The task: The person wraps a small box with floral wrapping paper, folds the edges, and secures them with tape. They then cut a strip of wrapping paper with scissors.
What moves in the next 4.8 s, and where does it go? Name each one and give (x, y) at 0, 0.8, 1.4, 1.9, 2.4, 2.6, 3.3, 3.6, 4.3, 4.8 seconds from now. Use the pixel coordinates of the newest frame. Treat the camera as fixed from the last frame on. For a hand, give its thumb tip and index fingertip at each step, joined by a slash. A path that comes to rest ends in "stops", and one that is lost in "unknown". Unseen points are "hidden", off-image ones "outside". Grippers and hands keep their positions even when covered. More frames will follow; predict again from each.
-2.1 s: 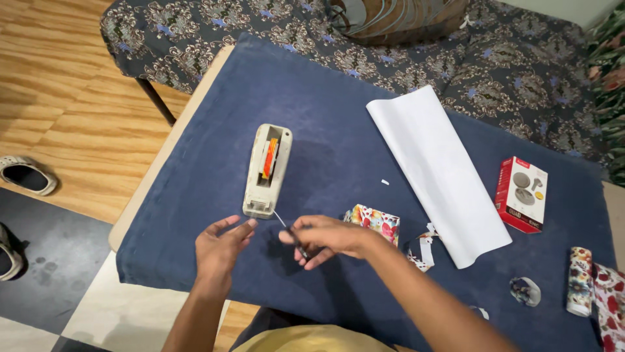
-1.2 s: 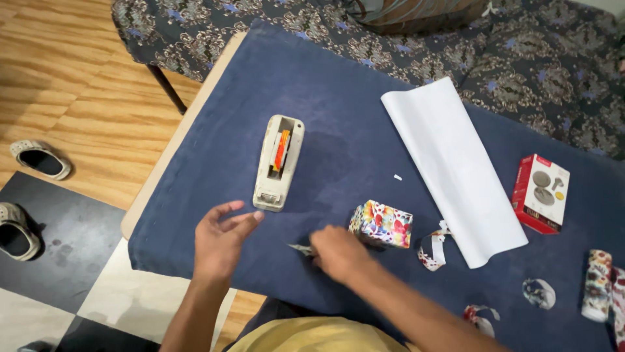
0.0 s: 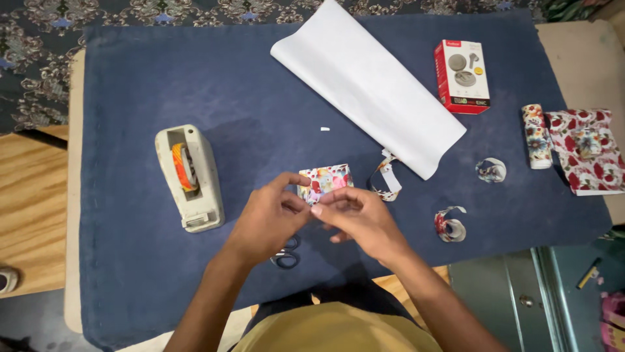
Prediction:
piece of clear tape: (313, 209) (326, 212) (336, 209) (325, 198) (324, 184) (323, 181) (324, 183) (323, 184) hidden hidden
left hand: (313, 211)/(308, 185) (327, 213)/(334, 179) (335, 207)/(344, 176) (316, 191)/(319, 186) (315, 174)/(317, 169) (320, 176)/(319, 163) (317, 181)/(318, 159) (316, 181)/(312, 154) (327, 179)/(300, 160) (212, 183)/(198, 191)
right hand: (320, 208)/(321, 206) (330, 215)/(321, 214) (345, 209)/(336, 217) (335, 203)/(327, 209) (330, 189)/(325, 193) (328, 186)/(325, 194) (326, 187)/(324, 197) (323, 185)/(324, 199) (325, 180)/(341, 211) (297, 256)/(311, 254)

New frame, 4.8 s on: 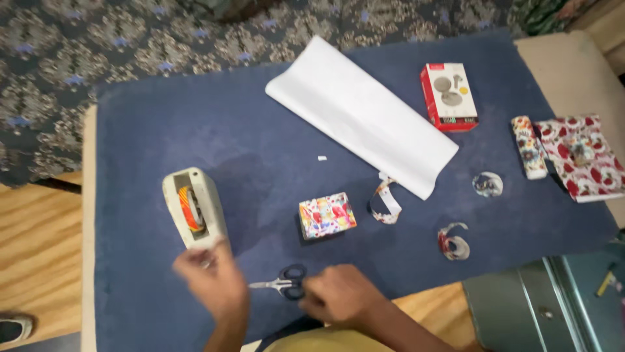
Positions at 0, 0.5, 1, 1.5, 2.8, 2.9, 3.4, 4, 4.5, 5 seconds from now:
black-handled scissors: (281, 284) (271, 295) (273, 296) (240, 280) (290, 300) stops
piece of clear tape: hidden hidden (203, 272) (209, 280) (276, 278) (299, 272) (349, 270) (352, 283) (358, 294) (322, 225)
left hand: (216, 240)/(203, 248) (210, 256)/(203, 257) (199, 273)/(201, 271) (206, 290)/(202, 286) (271, 278)/(254, 250) (296, 274)/(280, 242) (337, 273)/(324, 241) (345, 289)/(340, 252) (356, 296)/(354, 264) (310, 226)/(292, 236)
right hand: (304, 303)/(318, 300) (290, 301)/(275, 290) (287, 304)/(281, 287) (229, 292)/(252, 280) (282, 273)/(277, 268) (298, 267)/(296, 268) (359, 260)/(355, 262) (357, 276)/(353, 276) (365, 287)/(365, 292) (340, 226)/(340, 226)

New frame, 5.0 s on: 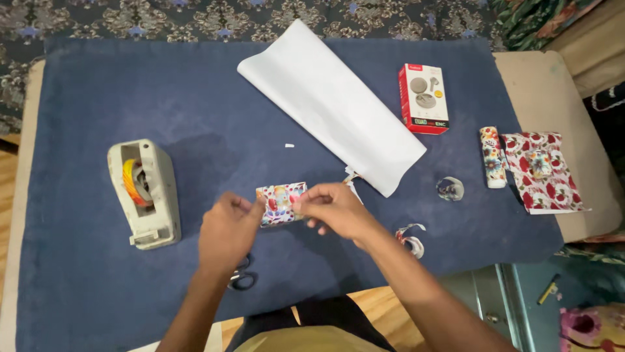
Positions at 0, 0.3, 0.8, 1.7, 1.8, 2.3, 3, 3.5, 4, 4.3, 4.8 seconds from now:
box wrapped in multicolored floral paper: (281, 203) (281, 203) (281, 203) (281, 203) (281, 203) (281, 203) (297, 72) outside outside (340, 23) (330, 30)
left hand: (266, 204)/(248, 212) (275, 204)/(253, 216) (275, 204)/(251, 222) (277, 206)/(254, 223) (278, 205)/(255, 223) (265, 217)/(238, 174) (281, 52)/(289, 65) outside (355, 84)/outside outside/(282, 8) (334, 19)/(300, 52)
right hand: (296, 206)/(298, 207) (289, 204)/(292, 206) (294, 206)/(298, 203) (297, 204)/(322, 181) (301, 205)/(329, 182) (314, 231)/(318, 170) (334, 57)/(303, 82) outside outside (366, 20)/(343, 23) (360, 49)/(328, 54)

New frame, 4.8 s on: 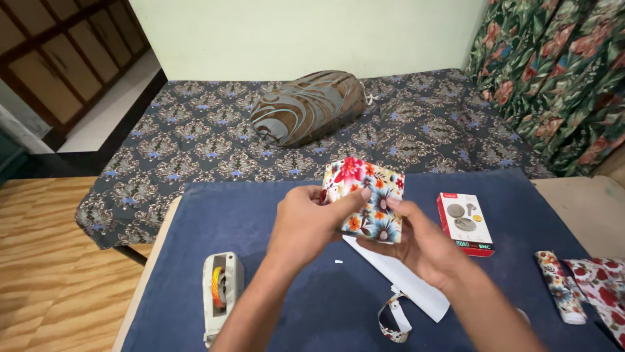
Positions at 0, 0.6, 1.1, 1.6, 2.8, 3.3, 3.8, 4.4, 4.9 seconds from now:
box wrapped in multicolored floral paper: (363, 198) (349, 221) (307, 226) (313, 236) (332, 285) (325, 289) stops
red rose wrapping paper sheet: (601, 291) (601, 291) (601, 291) (601, 291) (601, 291) (601, 291) outside outside outside
left hand: (364, 194)/(347, 208) (331, 207)/(336, 213) (287, 216)/(324, 216) (290, 217)/(317, 229) (322, 279)/(299, 282) (309, 307)/(280, 315) (405, 342)/(384, 326) (583, 317)/(568, 323) outside/(590, 286)
right hand: (391, 201)/(370, 202) (371, 216)/(353, 217) (313, 259)/(322, 204) (393, 216)/(381, 262) outside (620, 349)/outside outside outside outside

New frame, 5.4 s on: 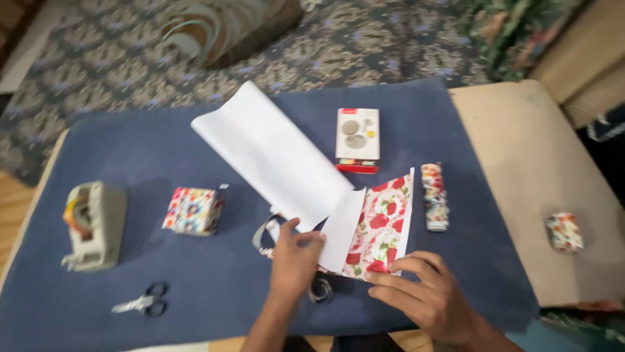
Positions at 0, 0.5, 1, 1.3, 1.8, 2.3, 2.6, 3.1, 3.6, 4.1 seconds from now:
black-handled scissors: (144, 302) (144, 302) (144, 302) (144, 302) (144, 302) (144, 302) (144, 302) (116, 312) (173, 314) (237, 316)
red rose wrapping paper sheet: (371, 227) (264, 234) (291, 212) (292, 210) (296, 220) (294, 223) (291, 222) (290, 224) (292, 224) (287, 221)
left hand: (323, 234)/(298, 219) (236, 254)/(227, 251) (241, 219)/(247, 231) (281, 230)/(235, 212) (265, 230)/(254, 225) (242, 238)/(243, 239) (241, 240)/(242, 246) (243, 245)/(242, 247) (243, 243)/(245, 245) (240, 250)/(243, 248)
right hand: (387, 297)/(377, 288) (300, 282)/(295, 280) (320, 247)/(307, 246) (305, 273)/(293, 261) (244, 297)/(236, 283) (183, 333)/(175, 309) (177, 327)/(177, 308) (151, 312)/(158, 301) (156, 326)/(158, 314) (233, 311)/(232, 320)

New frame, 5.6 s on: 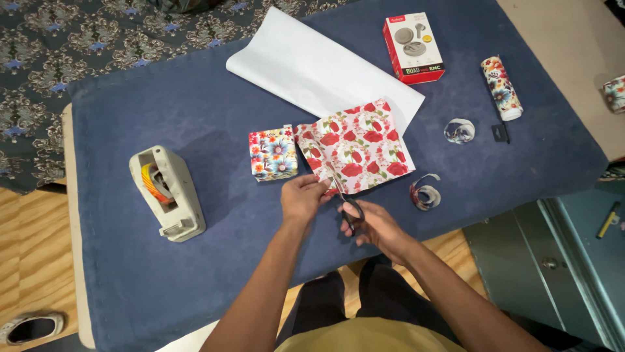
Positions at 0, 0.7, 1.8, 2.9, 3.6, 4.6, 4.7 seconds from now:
black-handled scissors: (344, 200) (346, 203) (344, 189) (350, 202) (347, 190) stops
left hand: (327, 180)/(322, 179) (324, 177)/(322, 176) (323, 177)/(325, 180) (313, 171)/(317, 175) (311, 169)/(316, 172) (314, 162)/(318, 165) (314, 163)/(318, 165)
right hand: (348, 206)/(340, 213) (344, 209)/(345, 217) (342, 192)/(342, 205) (351, 201)/(345, 216) (345, 188)/(345, 205) (348, 172)/(341, 200) (343, 174)/(339, 201)

